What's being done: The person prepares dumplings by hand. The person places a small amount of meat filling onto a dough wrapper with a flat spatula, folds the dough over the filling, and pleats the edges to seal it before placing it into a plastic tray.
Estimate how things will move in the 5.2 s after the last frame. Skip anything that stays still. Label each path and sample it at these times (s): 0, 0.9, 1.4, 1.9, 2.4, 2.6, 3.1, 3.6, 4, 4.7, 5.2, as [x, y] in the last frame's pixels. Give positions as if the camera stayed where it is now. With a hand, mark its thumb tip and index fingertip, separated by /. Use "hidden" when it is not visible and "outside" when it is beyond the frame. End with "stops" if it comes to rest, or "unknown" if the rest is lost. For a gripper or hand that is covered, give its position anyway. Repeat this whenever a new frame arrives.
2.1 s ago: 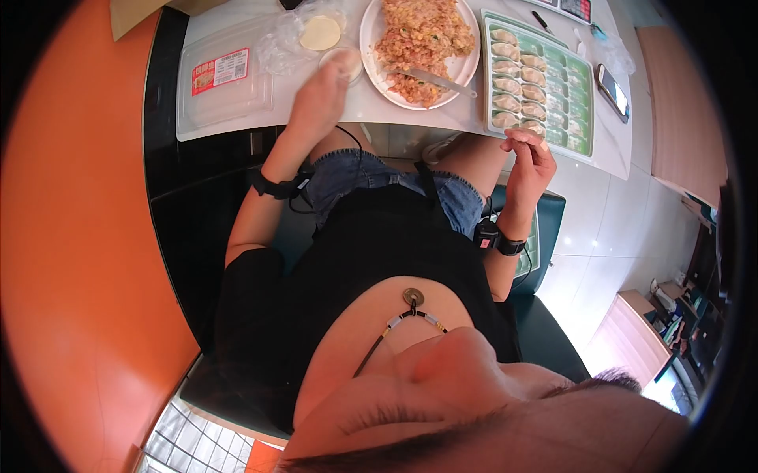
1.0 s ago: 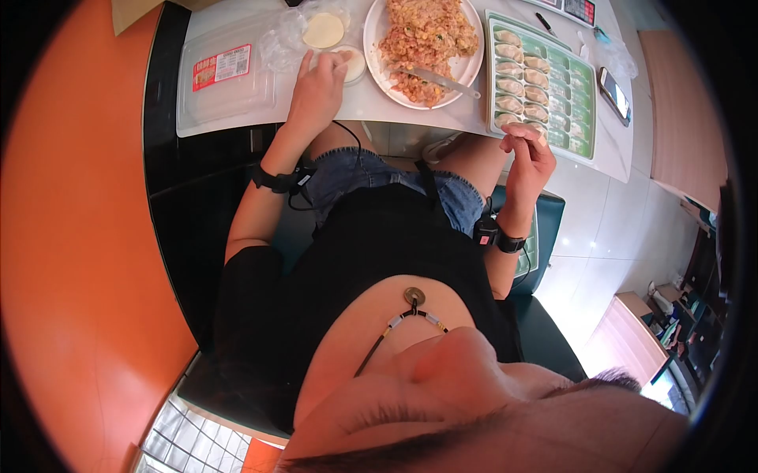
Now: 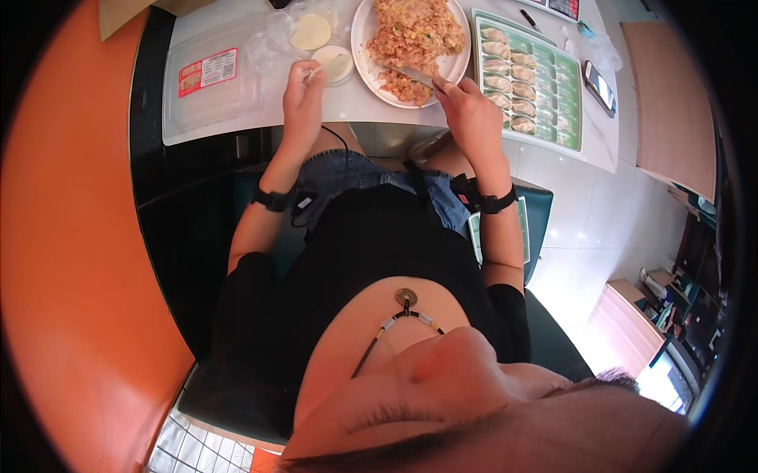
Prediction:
round dough wrapper: [315, 73] [387, 116] [384, 113] [379, 110] [375, 107] [373, 106] [371, 106] [363, 105] [364, 103] [366, 97] [373, 98]
flat metal spatula: [424, 79] [428, 109] [406, 126] [411, 111] [409, 133] [417, 128] [432, 119] [406, 120] [401, 116] [396, 119] [408, 101]
left hand: [324, 72]/[327, 61] [370, 100]/[391, 90] [366, 96]/[386, 88] [361, 94]/[383, 86] unknown
right hand: [443, 92]/[444, 77] [444, 129]/[444, 121] [420, 141]/[420, 130] [427, 126]/[425, 117] [432, 156]/[424, 136] [440, 149]/[431, 132] [446, 141]/[443, 126] [427, 140]/[425, 125] [417, 134]/[415, 119] [438, 134]/[427, 122] [448, 95]/[444, 92]

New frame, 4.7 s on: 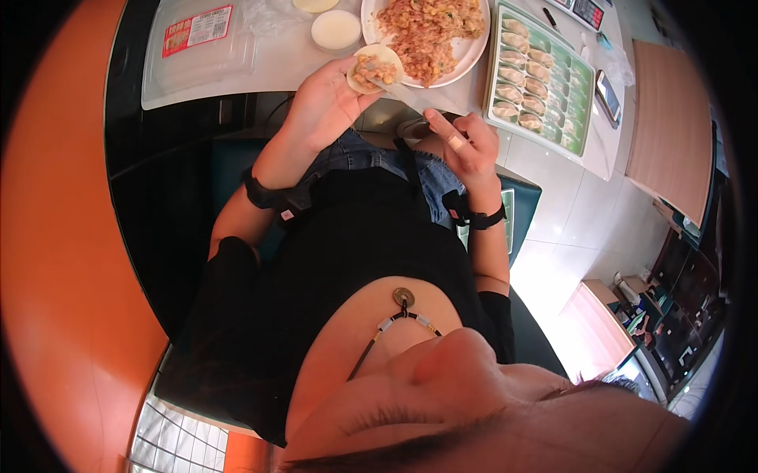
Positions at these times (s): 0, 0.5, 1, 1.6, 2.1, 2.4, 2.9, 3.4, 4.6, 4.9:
round dough wrapper: [374, 70] [383, 72] [392, 63] [395, 56] [385, 51] [385, 50] [390, 47] [391, 47] [410, 71] [397, 59]
flat metal spatula: [405, 98] [422, 80] [443, 70] [451, 76] [459, 75] [468, 71] [454, 69] [462, 70] [461, 59] [459, 69]
left hand: [351, 51]/[379, 50] [365, 52]/[394, 49] [371, 42]/[399, 40] [373, 35]/[401, 33] [363, 31]/[391, 30] [364, 31]/[392, 28] [368, 29]/[394, 26] [370, 29]/[395, 26] [387, 45]/[416, 47] [379, 37]/[406, 35]
right hand: [447, 119]/[439, 105] [464, 80]/[461, 76] [487, 87]/[484, 79] [484, 99]/[484, 93] [490, 95]/[490, 85] [491, 99]/[493, 91] [476, 101]/[480, 90] [488, 96]/[489, 85] [499, 58]/[492, 56] [504, 69]/[498, 67]

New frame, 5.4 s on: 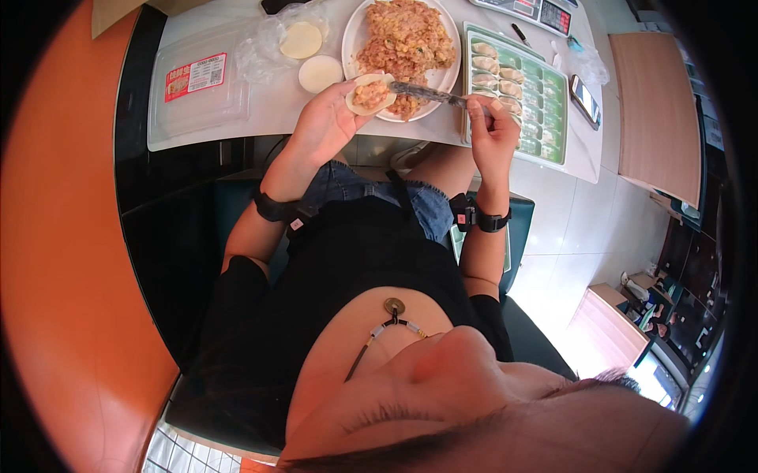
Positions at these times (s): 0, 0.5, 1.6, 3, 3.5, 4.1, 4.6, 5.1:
flat metal spatula: [431, 93] [441, 90] [425, 94] [447, 93] [434, 109] [416, 109] [416, 105] [424, 93]
right hand: [472, 97]/[469, 95] [479, 96]/[475, 93] [462, 100]/[461, 97] [488, 105]/[485, 99] [467, 117]/[463, 110] [450, 125]/[448, 115] [449, 124]/[449, 116] [464, 111]/[462, 105]

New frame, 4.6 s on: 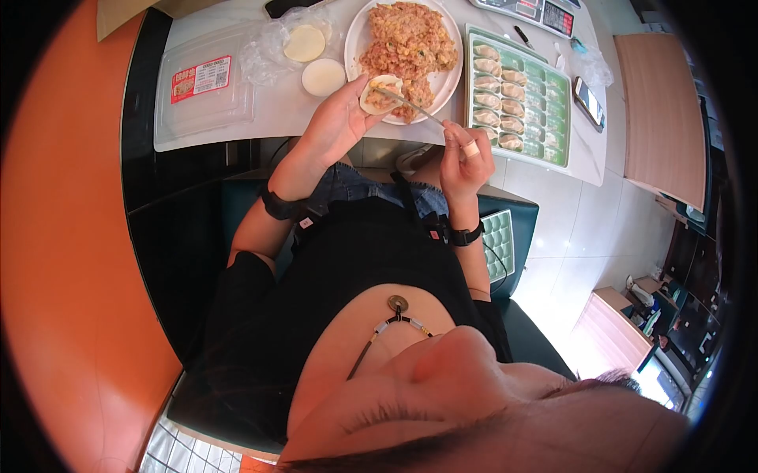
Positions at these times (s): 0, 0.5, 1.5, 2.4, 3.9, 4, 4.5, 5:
round dough wrapper: [381, 95] [383, 99] [384, 96] [399, 108] [408, 112] [408, 112] [419, 109] [417, 112]
flat metal spatula: [416, 108] [424, 95] [433, 98] [413, 87] stops
left hand: [361, 71]/[386, 70] [365, 70]/[388, 68] [365, 76]/[392, 73] [410, 113]/[414, 92] [414, 111]/[416, 99] [414, 110]/[416, 100] [400, 113]/[397, 94] [402, 103]/[397, 95]
right hand: [450, 126]/[450, 119] [465, 114]/[462, 108] [437, 106]/[439, 94] [412, 104]/[419, 97] [427, 102]/[428, 100] [427, 103]/[427, 101] [440, 105]/[437, 100] [436, 106]/[431, 101]

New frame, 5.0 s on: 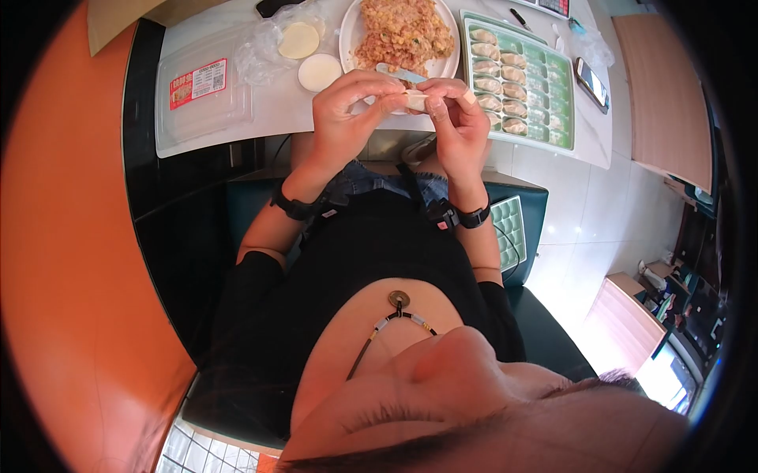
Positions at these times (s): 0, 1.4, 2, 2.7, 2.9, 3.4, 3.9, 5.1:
round dough wrapper: [413, 101] [371, 89] [367, 83] [363, 82] [368, 82] [368, 80] [369, 79] [374, 84]
flat metal spatula: [410, 76] [416, 79] [413, 73] [417, 85] [417, 85] [434, 77] [450, 81] [446, 84]
left hand: [398, 92]/[392, 85] [370, 92]/[372, 74] [371, 87]/[370, 67] [378, 82]/[374, 62] [381, 82]/[377, 64] stops
right hand: [432, 92]/[427, 88] [443, 110]/[444, 87] [449, 80]/[447, 75] [455, 92]/[455, 86] [452, 96]/[452, 91] [466, 91]/[466, 86] [481, 87]/[480, 83] [484, 96]/[484, 90]

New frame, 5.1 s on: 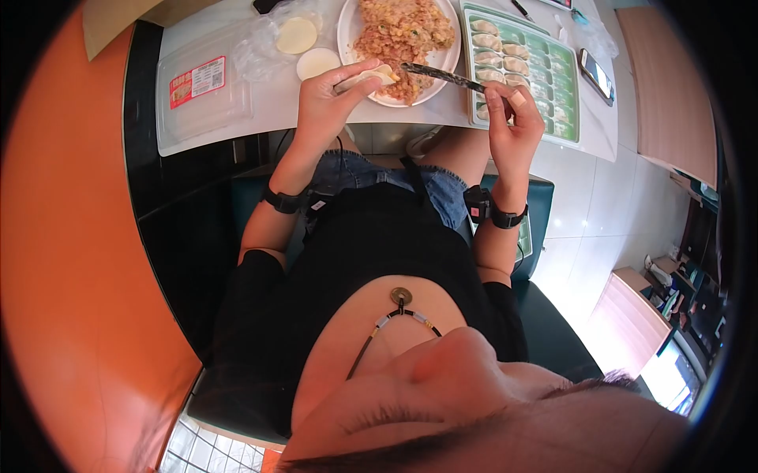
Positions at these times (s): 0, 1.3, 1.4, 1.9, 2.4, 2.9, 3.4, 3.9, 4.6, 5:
round dough wrapper: [372, 77] [378, 71] [376, 71] [380, 75] [382, 77] [364, 73] [351, 82] [344, 84] stops
flat metal spatula: [445, 76] [435, 85] [440, 84] [429, 79] [420, 83] [426, 73] [407, 84] [398, 87] stops
left hand: [378, 77]/[377, 58] [377, 69]/[375, 54] [375, 69]/[372, 54] [379, 72]/[376, 56] [371, 68]/[377, 61] [366, 66]/[366, 60] [355, 75]/[353, 68] [353, 79]/[350, 68] stops
right hand: [485, 87]/[484, 80] [471, 89]/[469, 87] [477, 89]/[475, 86] [468, 84]/[466, 78] [429, 88]/[423, 77] [457, 86]/[453, 75] [440, 92]/[437, 81] [428, 93]/[424, 84] stops

